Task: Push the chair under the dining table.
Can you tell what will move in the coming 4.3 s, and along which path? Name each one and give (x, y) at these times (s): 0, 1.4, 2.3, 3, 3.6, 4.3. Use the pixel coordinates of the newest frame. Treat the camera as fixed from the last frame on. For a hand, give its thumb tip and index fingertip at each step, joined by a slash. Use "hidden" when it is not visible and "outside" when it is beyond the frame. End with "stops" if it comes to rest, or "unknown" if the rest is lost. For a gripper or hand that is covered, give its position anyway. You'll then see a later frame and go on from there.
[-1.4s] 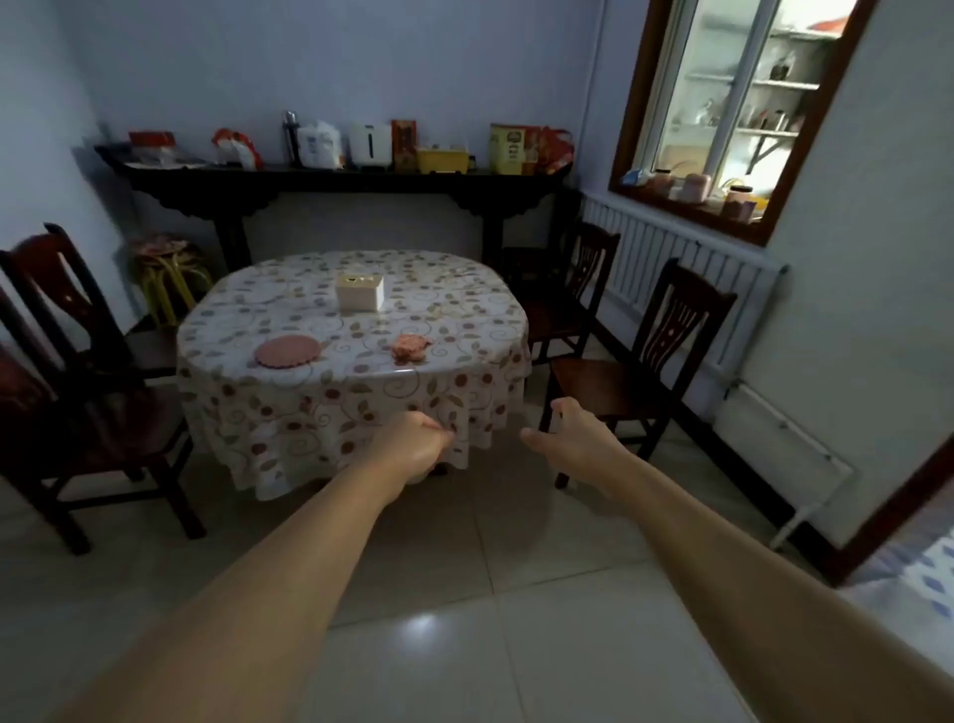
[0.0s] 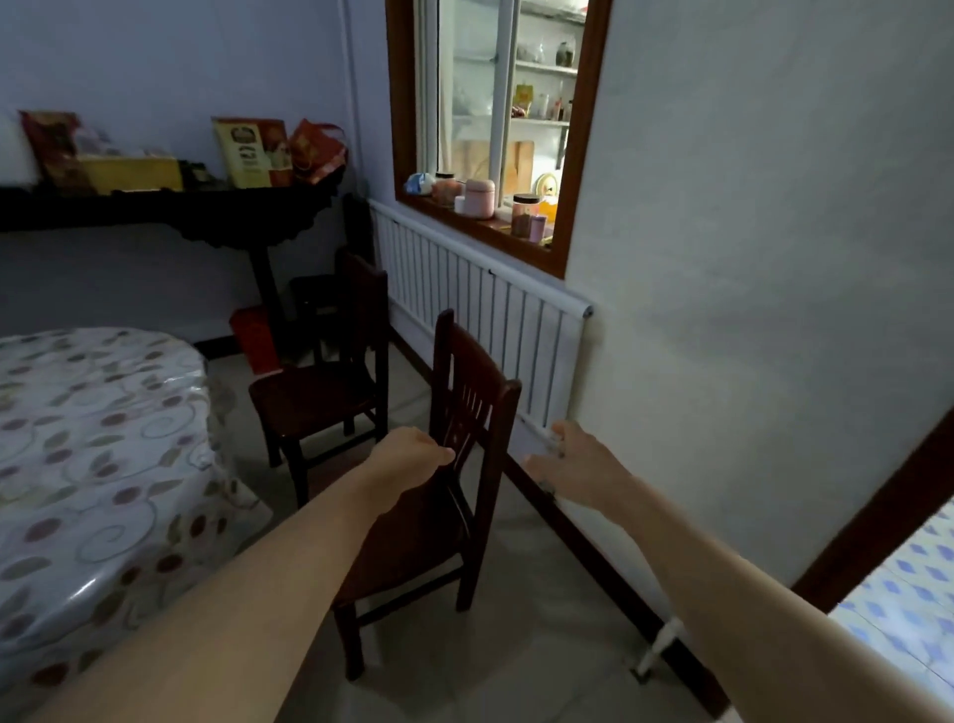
dark wooden dining chair: (435, 499) (418, 482) (349, 498) (260, 531) (213, 563) (219, 576)
left hand: (451, 450)/(444, 455) (501, 369)/(486, 373) (357, 368)/(339, 368) (241, 380)/(208, 382) (194, 417)/(169, 415) (203, 444)/(181, 439)
right hand: (521, 451)/(554, 418) (494, 347)/(474, 340) (358, 348)/(328, 329) (248, 357)/(220, 340) (207, 385)/(184, 377) (199, 395)/(184, 395)

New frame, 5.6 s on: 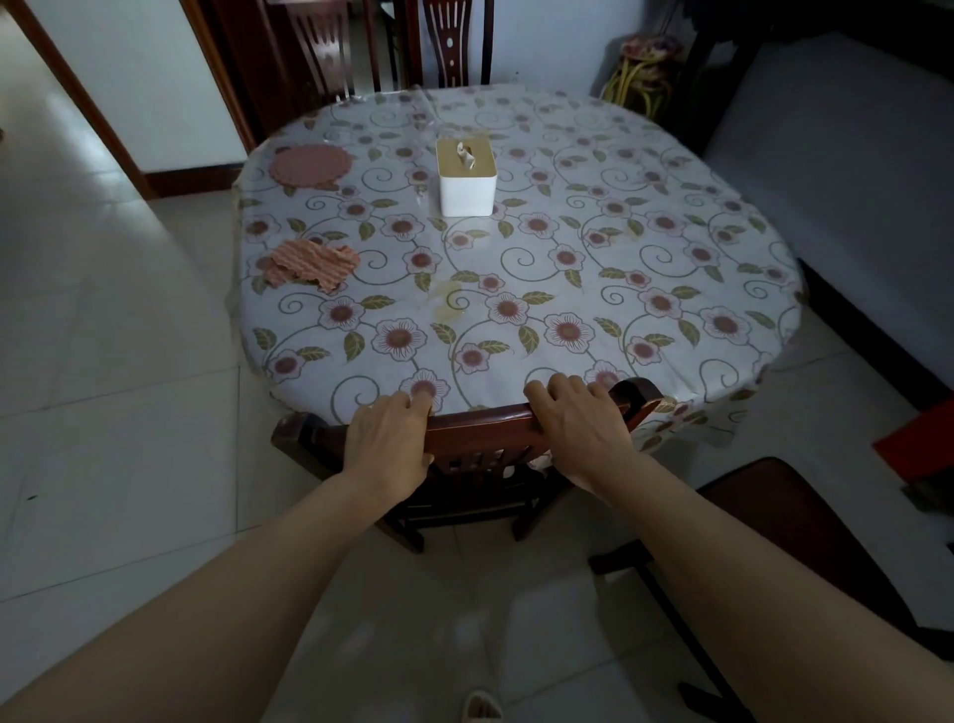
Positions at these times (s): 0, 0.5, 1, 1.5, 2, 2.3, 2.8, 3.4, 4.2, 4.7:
dark wooden dining chair: (474, 468) (471, 459) (442, 446) stops
dark wooden dining chair: (783, 566) (783, 566) (783, 566) (783, 566) (857, 618) (848, 607) (797, 507) (756, 422) (747, 425) (766, 406)
left hand: (434, 446)/(425, 396) (559, 495)/(556, 422) (899, 682)/(881, 576) outside outside outside outside (882, 314)/(875, 283) (808, 384)/(796, 357) (791, 367)/(782, 346)
right hand: (548, 435)/(530, 384) (656, 525)/(662, 424) outside outside outside outside outside (945, 305)/(953, 261) (886, 374)/(864, 344) (880, 349)/(868, 340)

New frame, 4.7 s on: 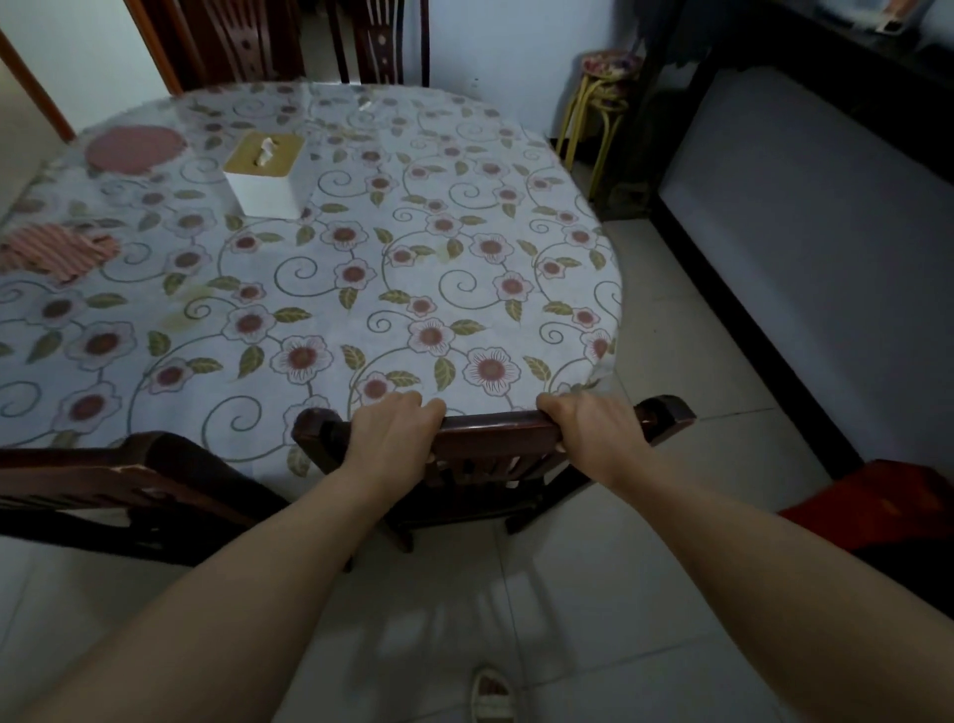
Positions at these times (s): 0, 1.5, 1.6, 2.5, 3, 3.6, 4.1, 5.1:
left hand: (431, 438)/(428, 411) (544, 399)/(517, 300) (574, 362)/(554, 273) (790, 96)/(773, 29) (739, 12)/outside outside outside outside
right hand: (559, 428)/(547, 415) (607, 428)/(629, 297) (643, 405)/(672, 275) (836, 134)/(861, 45) (768, 29)/outside outside outside outside

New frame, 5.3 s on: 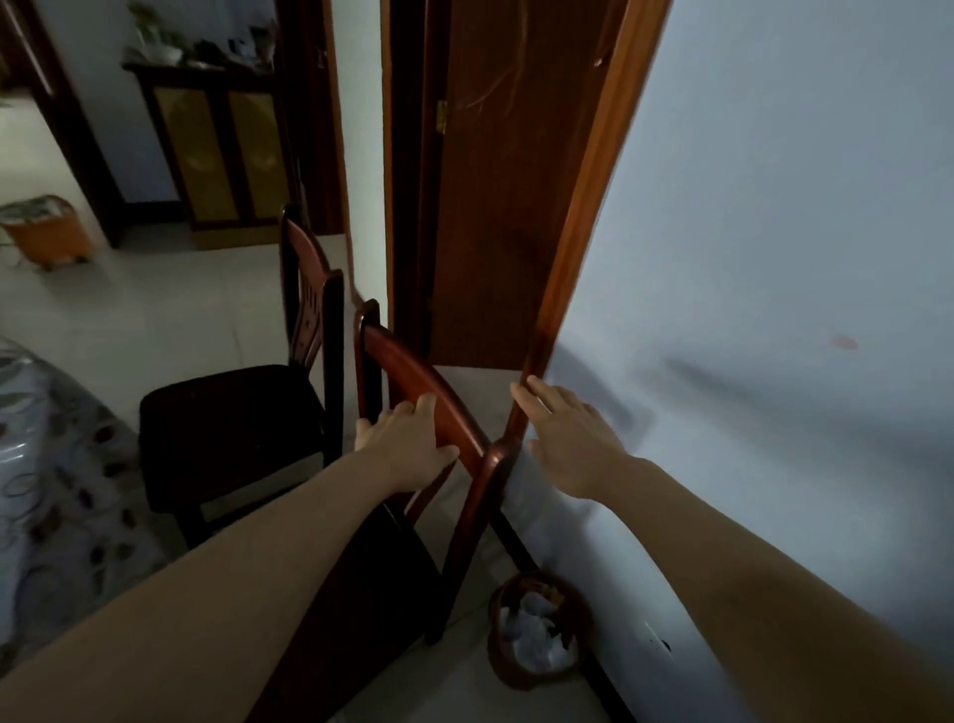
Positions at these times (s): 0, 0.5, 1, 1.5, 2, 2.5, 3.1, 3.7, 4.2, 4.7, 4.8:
dark wooden chair with white label: (391, 529) (363, 537) (338, 556) (273, 563) (199, 604) (107, 685) (118, 680) outside (79, 715) (128, 692) (127, 693)
left hand: (460, 444)/(433, 386) (475, 407)/(432, 392) (426, 419)/(397, 406) (214, 435)/(191, 415) (62, 494)/outside outside outside outside outside outside outside
right hand: (530, 436)/(514, 376) (492, 381)/(431, 360) (420, 371)/(374, 353) (250, 399)/(184, 369) (110, 418)/(59, 405) outside outside outside outside (17, 563)/outside (9, 567)/outside

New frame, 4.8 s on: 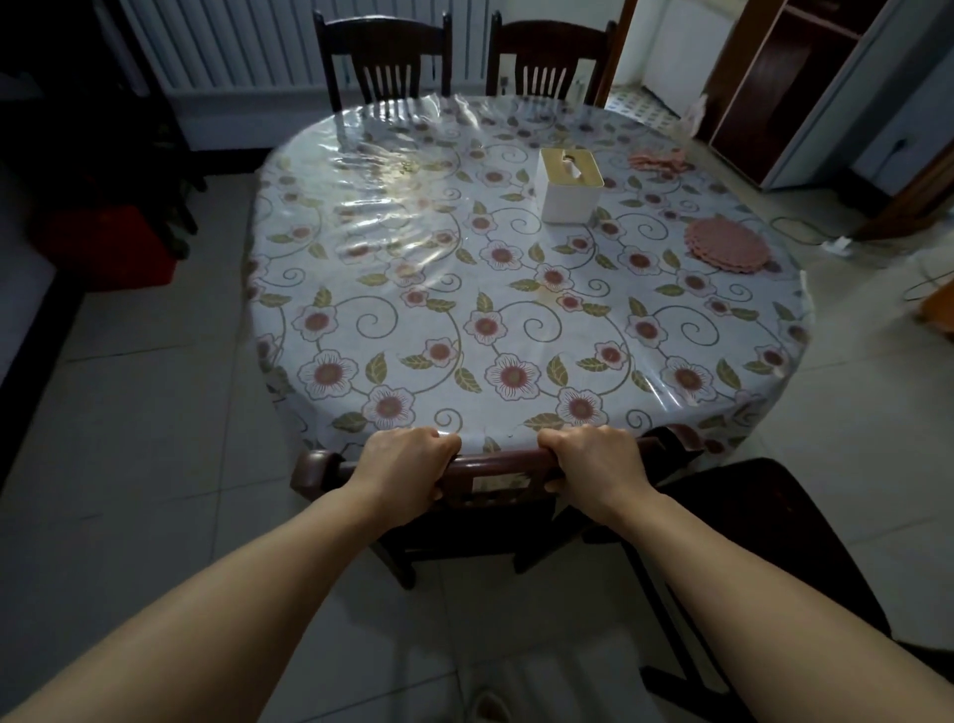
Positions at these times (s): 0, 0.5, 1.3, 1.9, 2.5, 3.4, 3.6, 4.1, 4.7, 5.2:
dark wooden chair with white label: (484, 511) (472, 515) (474, 502) (500, 505) (495, 505) (481, 518) (466, 510) (473, 477) (491, 471) (487, 469)
left hand: (446, 477)/(450, 445) (430, 483)/(444, 455) (429, 480)/(434, 454) (472, 482)/(470, 443) (456, 476)/(460, 446) (438, 496)/(447, 455) (412, 487)/(422, 448) (422, 446)/(420, 419) (450, 438)/(450, 409) (500, 459)/(491, 367)
right hand: (535, 466)/(538, 439) (539, 515)/(536, 469) (534, 459)/(532, 435) (591, 470)/(575, 430) (594, 491)/(585, 465) (579, 499)/(569, 472) (561, 482)/(547, 461) (562, 447)/(552, 423) (591, 442)/(575, 409) (584, 464)/(588, 373)

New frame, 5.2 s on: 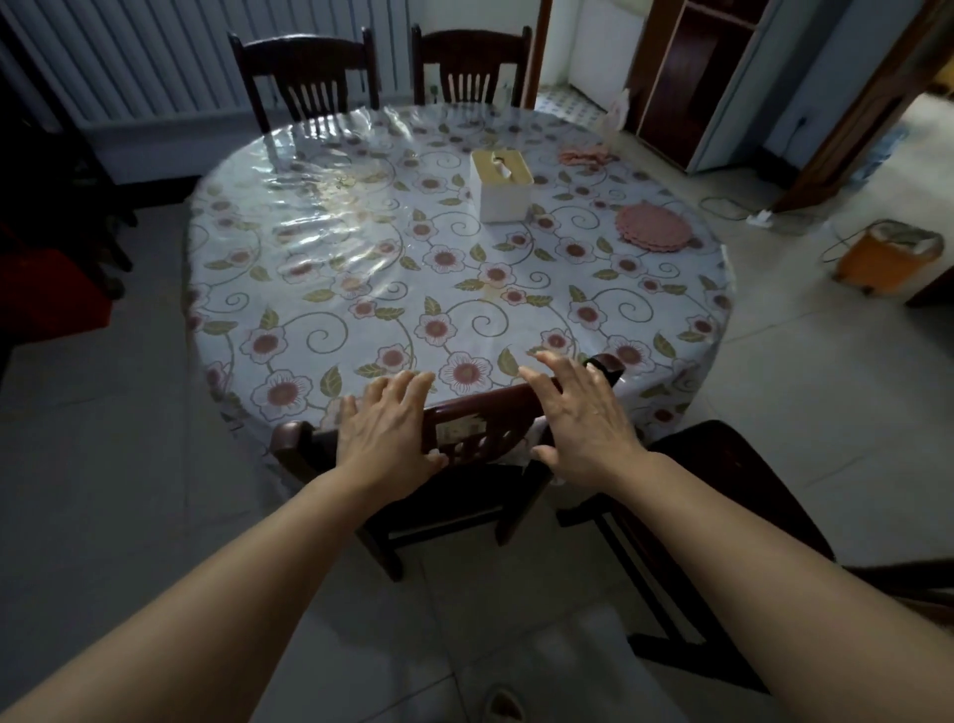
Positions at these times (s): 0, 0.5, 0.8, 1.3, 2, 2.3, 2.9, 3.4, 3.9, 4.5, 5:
dark wooden chair with two stickers: (738, 544) (738, 544) (738, 544) (738, 544) (881, 547) (843, 495) (774, 413) (704, 382) (659, 414) (666, 398) (667, 398)
left hand: (450, 449)/(431, 365) (671, 472)/(662, 388) (883, 530)/(854, 444) outside outside outside (867, 315)/(854, 289) (791, 294)/(780, 268) (715, 374)/(717, 350) (718, 349)/(713, 330) (729, 353)/(712, 334)
right hand: (527, 442)/(520, 358) (741, 507)/(763, 401) outside outside outside outside (904, 308)/(904, 266) (825, 290)/(821, 252) (780, 358)/(769, 335) (785, 315)/(760, 311) (787, 339)/(754, 294)

